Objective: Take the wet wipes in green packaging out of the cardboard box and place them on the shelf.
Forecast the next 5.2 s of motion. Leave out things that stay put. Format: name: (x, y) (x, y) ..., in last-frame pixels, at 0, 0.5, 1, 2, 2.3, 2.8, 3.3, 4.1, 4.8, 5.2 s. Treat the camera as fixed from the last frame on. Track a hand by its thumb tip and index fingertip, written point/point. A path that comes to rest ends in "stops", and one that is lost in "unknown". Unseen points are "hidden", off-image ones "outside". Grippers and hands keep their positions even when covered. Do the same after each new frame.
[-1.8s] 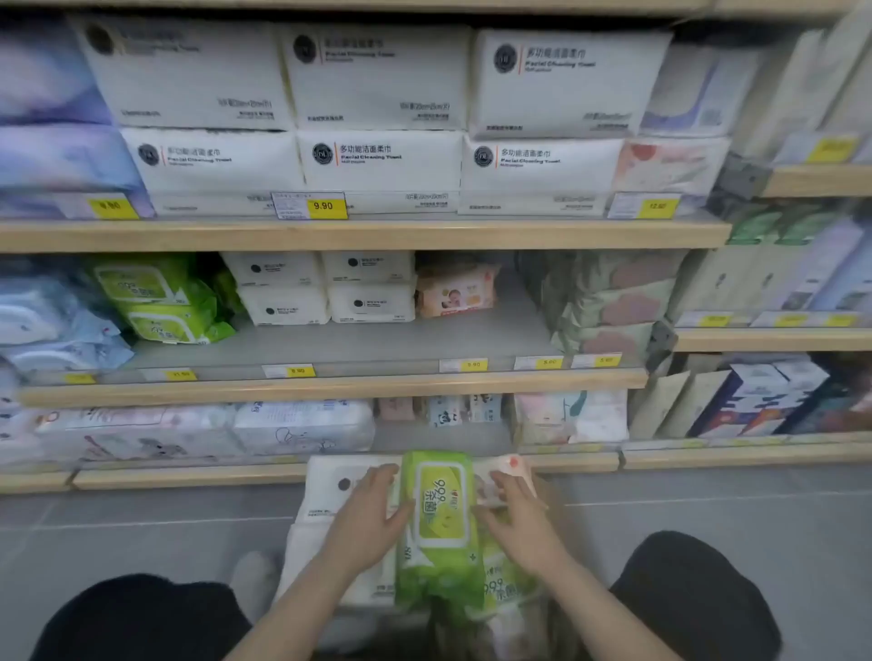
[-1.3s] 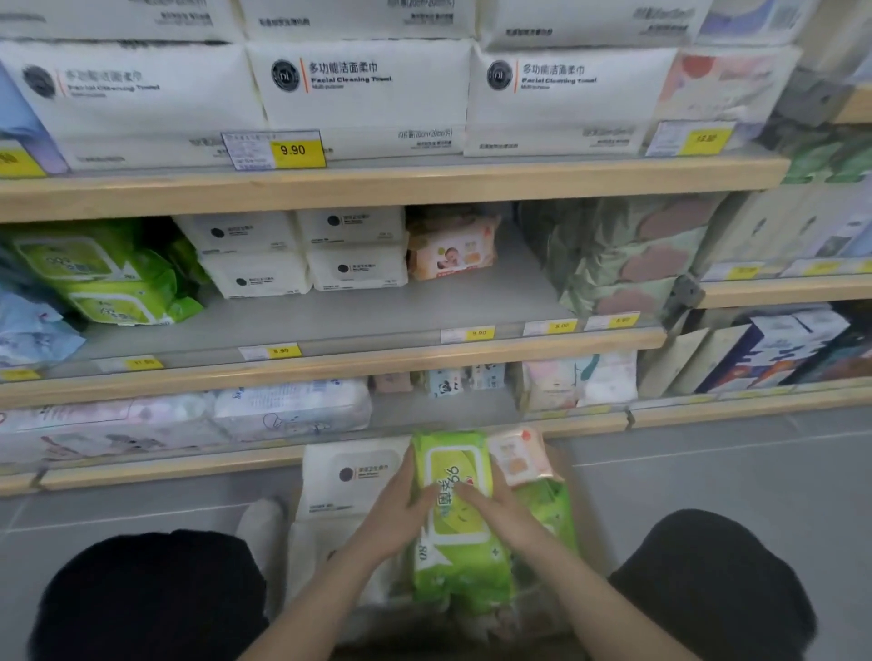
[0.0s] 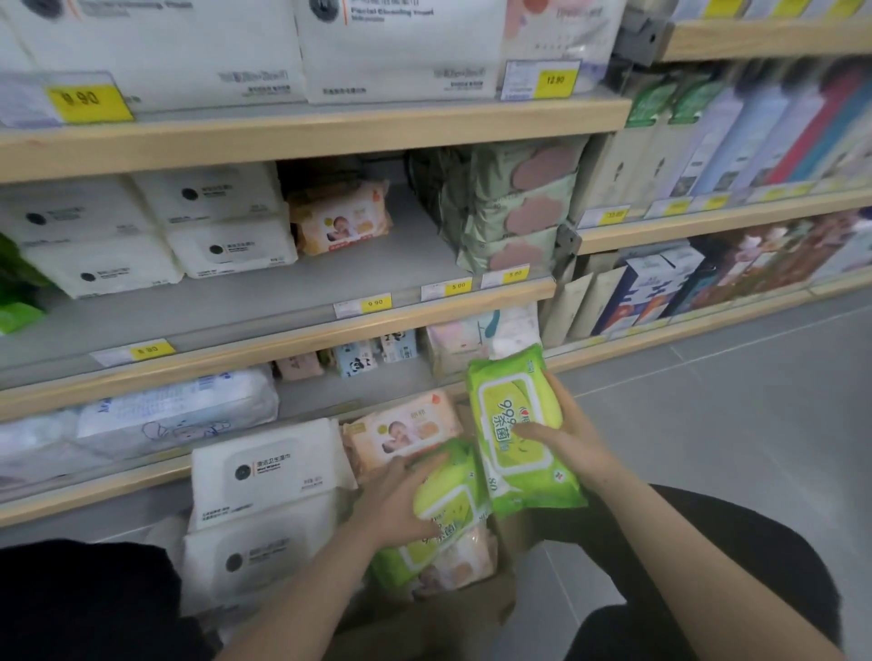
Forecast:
large lime-green wet wipes pack: (523, 431) (423, 331) (203, 295) (13, 331) outside outside stops
large lime-green wet wipes pack: (431, 515) (251, 418) outside outside outside outside outside outside outside outside
left hand: (442, 531)/(446, 448) (279, 427)/(268, 335) (27, 439)/outside outside outside outside outside outside (18, 356)/outside (198, 510)/(170, 491)
right hand: (511, 432)/(536, 369) (411, 346)/(427, 271) (196, 320)/(168, 240) (31, 335)/(5, 289) outside outside outside outside (57, 315)/(69, 278) (274, 457)/(282, 423)

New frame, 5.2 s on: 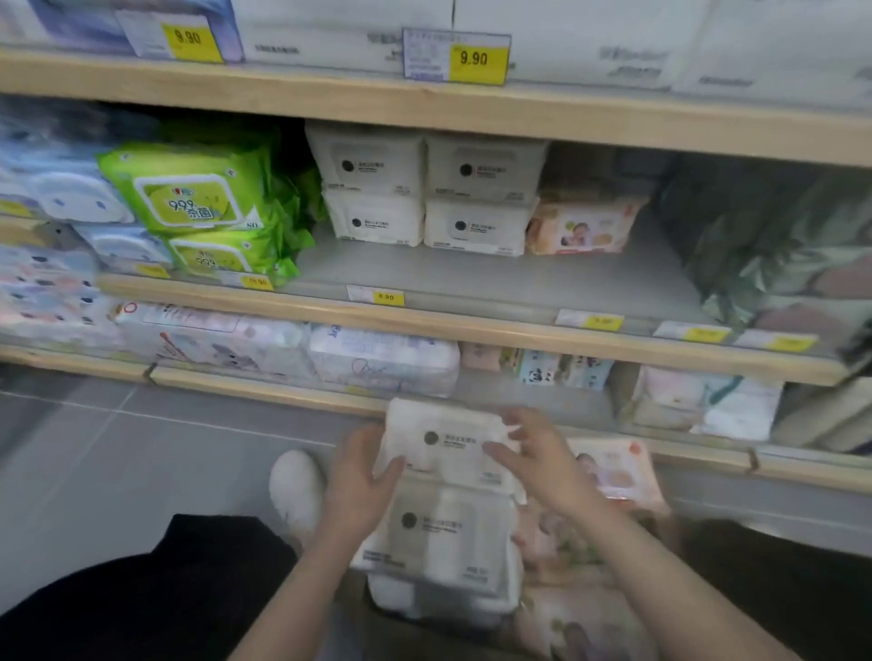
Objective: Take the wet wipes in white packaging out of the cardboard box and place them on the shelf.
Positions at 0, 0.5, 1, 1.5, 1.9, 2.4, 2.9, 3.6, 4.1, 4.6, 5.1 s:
white wet wipes pack: (439, 534) (435, 532) (466, 510) (546, 466) (624, 457) (623, 434) (483, 287) (393, 243) (387, 235) (357, 230) (355, 220)
white wet wipes pack: (452, 444) (452, 444) (452, 444) (452, 444) (451, 451) (439, 425) (318, 346) (274, 329) (279, 331) (263, 340) (327, 316)
left hand: (401, 460)/(381, 431) (418, 504)/(400, 492) (436, 491)/(402, 444) (511, 454)/(487, 375) (467, 506)/(491, 409) (460, 464)/(487, 367) (333, 379)/(325, 270) (293, 350)/(268, 252) (296, 352)/(273, 258) (282, 362)/(257, 269) (342, 350)/(333, 247)
right hand: (483, 443)/(494, 412) (462, 524)/(484, 502) (503, 518)/(543, 460) (549, 502)/(546, 408) (624, 480)/(638, 415) (622, 453)/(639, 389) (482, 312)/(491, 237) (412, 272)/(385, 229) (414, 252)/(398, 211) (379, 247)/(363, 209) (340, 282)/(372, 224)

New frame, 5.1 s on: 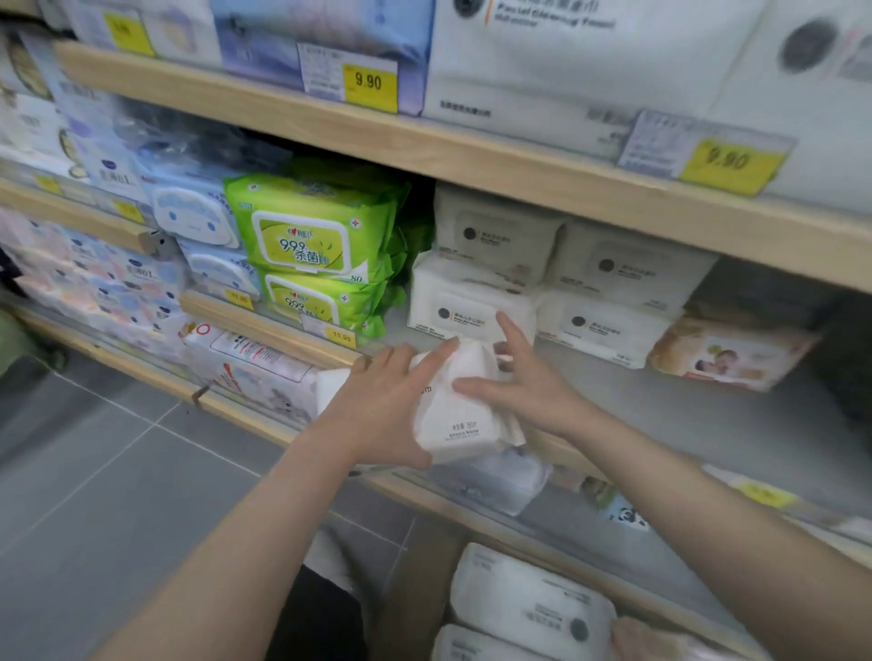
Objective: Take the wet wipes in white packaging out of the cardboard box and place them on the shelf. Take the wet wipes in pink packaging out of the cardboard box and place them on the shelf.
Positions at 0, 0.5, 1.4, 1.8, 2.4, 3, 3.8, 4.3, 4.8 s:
white wet wipes pack: (470, 303) (470, 303) (475, 300) (458, 302) (458, 298) (449, 300) stops
white wet wipes pack: (420, 406) (563, 403) (626, 357) (589, 343) (593, 342) (584, 341) stops
pink baby wipes pack: (668, 643) (668, 643) (668, 643) (668, 643) (668, 643) outside outside outside outside
left hand: (432, 459)/(454, 332) (518, 379)/(437, 301) (552, 325)/(517, 288) (518, 322)/(513, 281) (525, 344)/(514, 297) outside/(597, 629) outside outside outside/(642, 641)
right hand: (454, 378)/(498, 309) (622, 425)/(649, 356) (630, 395)/(629, 297) (591, 369)/(585, 303) (581, 366)/(581, 300) outside/(730, 612) outside outside outside

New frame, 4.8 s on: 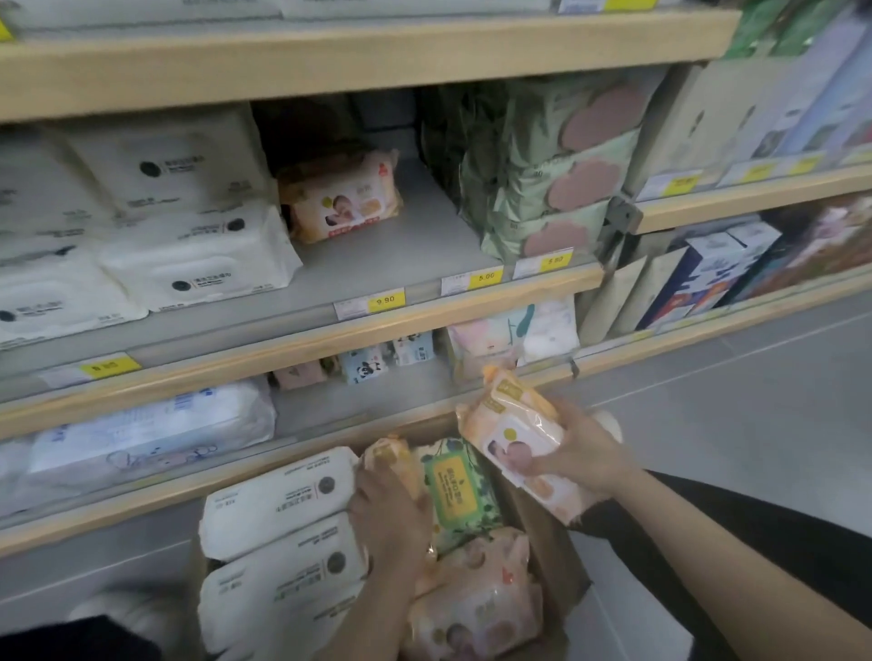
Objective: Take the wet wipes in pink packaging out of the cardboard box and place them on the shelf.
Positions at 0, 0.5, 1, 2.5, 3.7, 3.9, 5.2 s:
pink baby wipes pack: (531, 443) (526, 438) (507, 385) (331, 229) (334, 213) stops
pink baby wipes pack: (399, 491) (400, 485) (347, 448) (180, 306) (288, 329) (275, 306) (332, 258)
left hand: (424, 484)/(372, 455) (413, 485)/(386, 450) (361, 428)/(334, 370) (204, 293)/(180, 240) (303, 296)/(271, 239) (225, 264)/(238, 237) (298, 272)/(268, 227)
right hand: (510, 469)/(533, 410) (508, 467)/(525, 408) (493, 404)/(517, 338) (324, 257)/(310, 204) (303, 291)/(324, 270) (287, 251)/(299, 241) (361, 275)/(307, 218)

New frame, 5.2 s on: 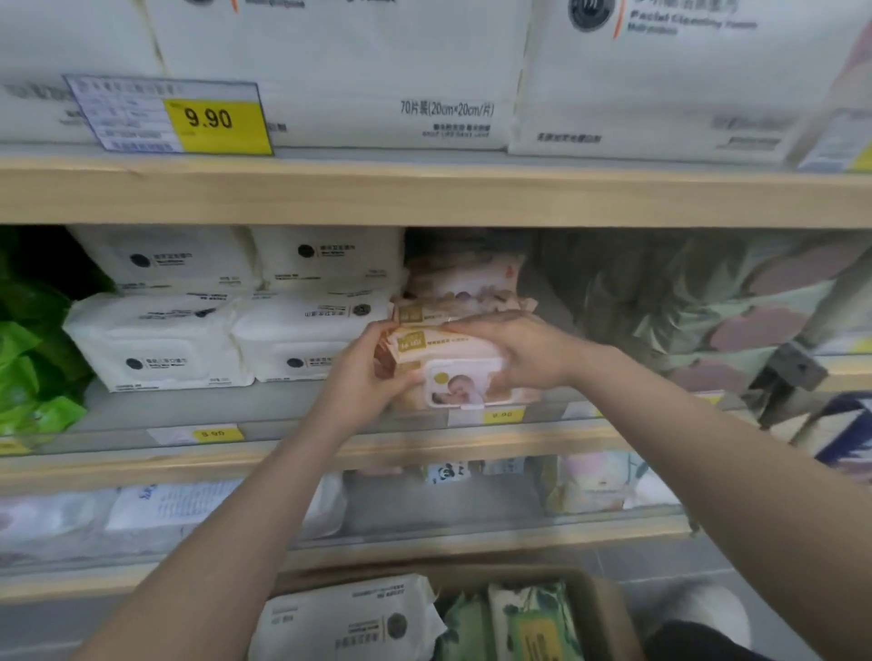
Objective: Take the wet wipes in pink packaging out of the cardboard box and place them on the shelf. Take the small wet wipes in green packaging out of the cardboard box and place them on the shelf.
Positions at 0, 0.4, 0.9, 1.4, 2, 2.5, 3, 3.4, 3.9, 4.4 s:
small green leaf-print wipes pack: (535, 624) (535, 624) (535, 624) (535, 624) (535, 624) (534, 640) (513, 631) (508, 654) (573, 636) (662, 618)
small green leaf-print wipes pack: (463, 630) (463, 630) (463, 630) (463, 630) (463, 630) (463, 630) (463, 630) (463, 630) (463, 630) outside
left hand: (424, 374)/(402, 323) (426, 380)/(408, 331) (500, 367)/(477, 276) (499, 374)/(474, 292) (496, 527)/(476, 458) outside/(402, 623) outside/(455, 578) outside/(513, 639) outside/(548, 589) outside/(460, 619)
right hand: (486, 387)/(442, 319) (488, 386)/(450, 328) (510, 307)/(517, 288) (512, 310)/(513, 302) (546, 465)/(555, 424) outside/(555, 606) outside/(546, 594) outside/(540, 629) outside/(581, 565) outside/(712, 566)

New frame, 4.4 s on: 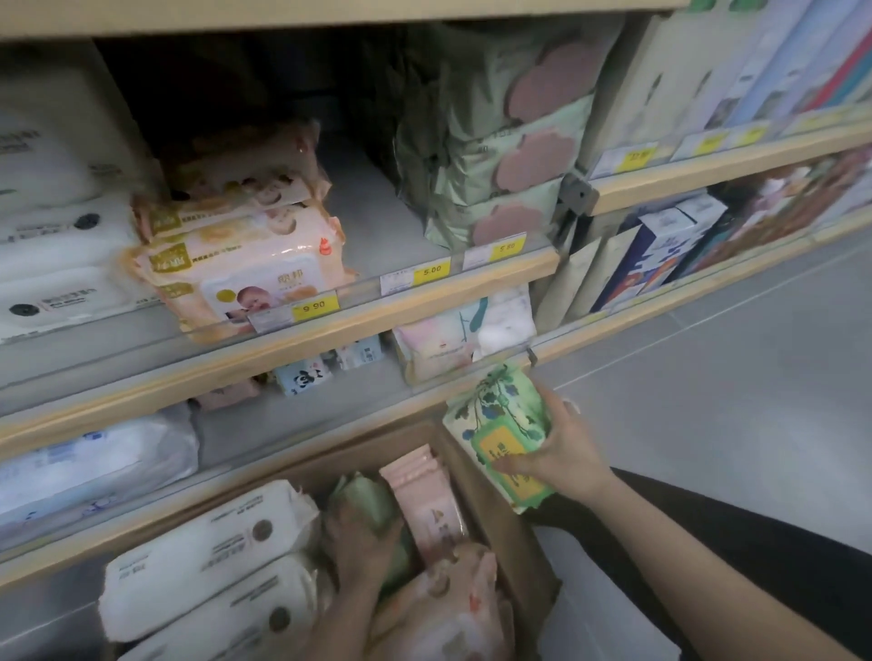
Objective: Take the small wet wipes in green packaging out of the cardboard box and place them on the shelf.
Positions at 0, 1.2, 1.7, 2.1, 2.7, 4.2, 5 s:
pink baby wipes pack: (243, 270) (243, 270) (243, 270) (243, 270) (243, 270) (243, 270) (221, 275)
small green leaf-print wipes pack: (504, 436) (475, 352) (385, 216) (386, 231) (391, 235) (358, 235) (358, 235)
small green leaf-print wipes pack: (371, 525) (358, 390) (280, 351) (275, 363) (273, 368) (384, 326) (406, 210)
left hand: (402, 520)/(342, 498) (347, 500)/(333, 399) (225, 438)/(208, 327) (221, 433)/(200, 320) (221, 428)/(203, 315) (311, 373)/(240, 293) (152, 266)/(110, 249)
right hand: (492, 468)/(524, 385) (473, 412)/(484, 291) (392, 244)/(343, 157) (396, 254)/(343, 180) (404, 252)/(360, 188) (310, 352)/(369, 242) (380, 249)/(358, 105)

